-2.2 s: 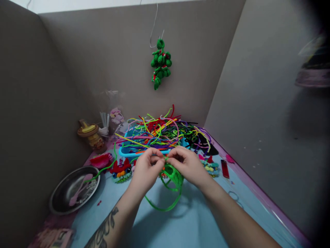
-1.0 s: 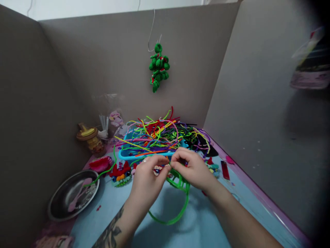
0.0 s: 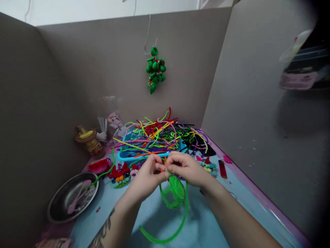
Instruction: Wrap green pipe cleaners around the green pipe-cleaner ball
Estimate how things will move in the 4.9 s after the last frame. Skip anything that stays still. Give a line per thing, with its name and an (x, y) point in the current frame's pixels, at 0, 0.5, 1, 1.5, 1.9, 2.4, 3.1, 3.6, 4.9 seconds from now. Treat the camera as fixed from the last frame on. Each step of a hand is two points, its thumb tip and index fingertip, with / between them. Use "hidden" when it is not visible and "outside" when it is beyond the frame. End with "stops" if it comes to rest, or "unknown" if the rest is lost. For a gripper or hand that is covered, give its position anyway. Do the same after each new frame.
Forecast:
green pipe-cleaner ball with trailing stem: (174, 189) (171, 180) (169, 175) (168, 174) (169, 172) (169, 178) (169, 178) (171, 187) (168, 171)
left hand: (174, 173)/(163, 165) (163, 163)/(161, 161) (165, 170)/(167, 157) (164, 168)/(168, 169) (158, 165)/(166, 162) (165, 168)/(164, 170) (165, 169)/(165, 167) (167, 169)/(166, 178) (164, 157)/(162, 153)
right hand: (167, 167)/(170, 173) (169, 160)/(171, 164) (171, 158)/(171, 161) (169, 160)/(172, 163) (170, 158)/(172, 161) (169, 161)/(170, 166) (169, 160)/(171, 165) (168, 164)/(171, 171) (172, 162)/(168, 168)

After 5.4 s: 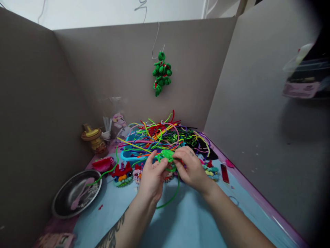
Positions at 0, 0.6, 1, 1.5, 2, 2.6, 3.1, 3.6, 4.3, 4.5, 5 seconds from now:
green pipe-cleaner ball with trailing stem: (167, 158) (166, 161) (167, 160) (164, 158) (164, 160) (161, 157) (163, 154) (158, 152) (162, 152) (163, 151) (157, 150)
left hand: (167, 159)/(157, 151) (166, 159)/(161, 154) (167, 158)/(160, 153) (167, 157)/(160, 153) (168, 159)/(163, 155) (165, 160)/(151, 155) (168, 162)/(151, 152) (162, 157)/(147, 149) (166, 159)/(152, 151) (167, 159)/(153, 147) (163, 158)/(147, 148)
right hand: (177, 161)/(171, 160) (174, 162)/(168, 163) (174, 163)/(170, 164) (174, 164)/(169, 163) (172, 162)/(170, 163) (171, 162)/(171, 168) (169, 167)/(174, 170) (163, 164)/(167, 162) (166, 164)/(172, 169) (169, 163)/(173, 165) (165, 164)/(167, 166)

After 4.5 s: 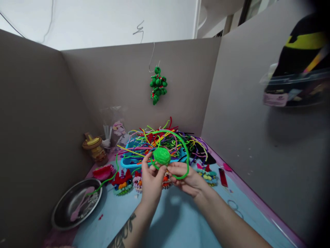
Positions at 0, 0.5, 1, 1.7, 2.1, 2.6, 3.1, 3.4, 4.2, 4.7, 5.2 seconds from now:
right hand: (168, 169)/(171, 170) (164, 170)/(166, 171) (167, 170)/(166, 172) (164, 169)/(169, 174) (166, 172)/(163, 174) (165, 167)/(164, 176) (166, 175)/(174, 181) (167, 178)/(172, 187) (163, 173)/(169, 177) (167, 170)/(167, 175) (173, 164)/(171, 167)

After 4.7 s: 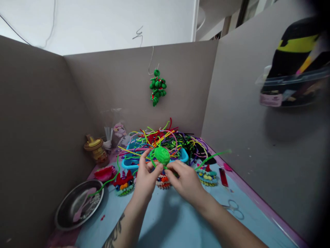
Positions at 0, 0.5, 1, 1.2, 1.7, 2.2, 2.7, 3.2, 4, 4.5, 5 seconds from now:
green pipe-cleaner ball with trailing stem: (161, 156) (164, 157) (167, 157) (165, 158) (168, 161) (165, 158) (164, 159) (165, 160) (164, 159) (163, 161) (162, 156)
left hand: (163, 163)/(151, 150) (165, 165)/(155, 150) (164, 163)/(158, 151) (165, 162)/(158, 152) (172, 167)/(161, 153) (170, 168)/(159, 153) (168, 165)/(156, 153) (169, 171)/(159, 154) (167, 169)/(155, 152) (167, 173)/(157, 154) (163, 163)/(148, 149)
right hand: (168, 170)/(167, 175) (173, 164)/(172, 167) (173, 165)/(174, 168) (172, 165)/(171, 167) (177, 161)/(174, 162) (173, 165)/(171, 163) (172, 166)/(168, 165) (175, 167)/(173, 174) (174, 165)/(170, 161) (173, 165)/(169, 166) (172, 164)/(170, 165)

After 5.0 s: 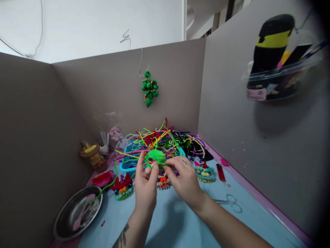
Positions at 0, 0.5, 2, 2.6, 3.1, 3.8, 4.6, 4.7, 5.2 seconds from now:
green pipe-cleaner ball with trailing stem: (157, 158) (158, 158) (160, 159) (156, 161) (153, 162) (148, 161) (152, 164) (153, 163) (158, 165)
left hand: (158, 165)/(143, 152) (157, 166)/(144, 151) (150, 164)/(146, 150) (162, 166)/(145, 157) (154, 162)/(145, 156) (147, 161)/(142, 157) (150, 162)/(147, 158) (151, 162)/(148, 159) (153, 165)/(153, 163)
right hand: (167, 165)/(165, 166) (167, 163)/(167, 162) (170, 163)/(169, 168) (163, 165)/(163, 169) (166, 167)/(161, 166) (179, 154)/(177, 155) (176, 161)/(172, 163) (176, 159)/(173, 160) (174, 154)/(176, 155)

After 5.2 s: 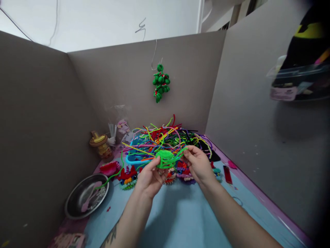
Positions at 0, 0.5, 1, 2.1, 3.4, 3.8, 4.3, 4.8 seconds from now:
green pipe-cleaner ball with trailing stem: (166, 159) (165, 159) (164, 157) (167, 158) (165, 159) (163, 156) (162, 158) (157, 155)
left hand: (160, 158)/(160, 157) (160, 157)/(158, 155) (162, 157)/(159, 153) (163, 157)/(160, 149) (163, 160)/(159, 151) (161, 157)/(157, 149) (167, 162)/(162, 153) (159, 155)/(153, 147)
right hand: (183, 150)/(184, 151) (182, 154)/(181, 153) (173, 158)/(176, 156) (173, 157)/(178, 159) (174, 160)/(177, 163) (169, 166)/(173, 159) (171, 178)/(162, 180) unknown

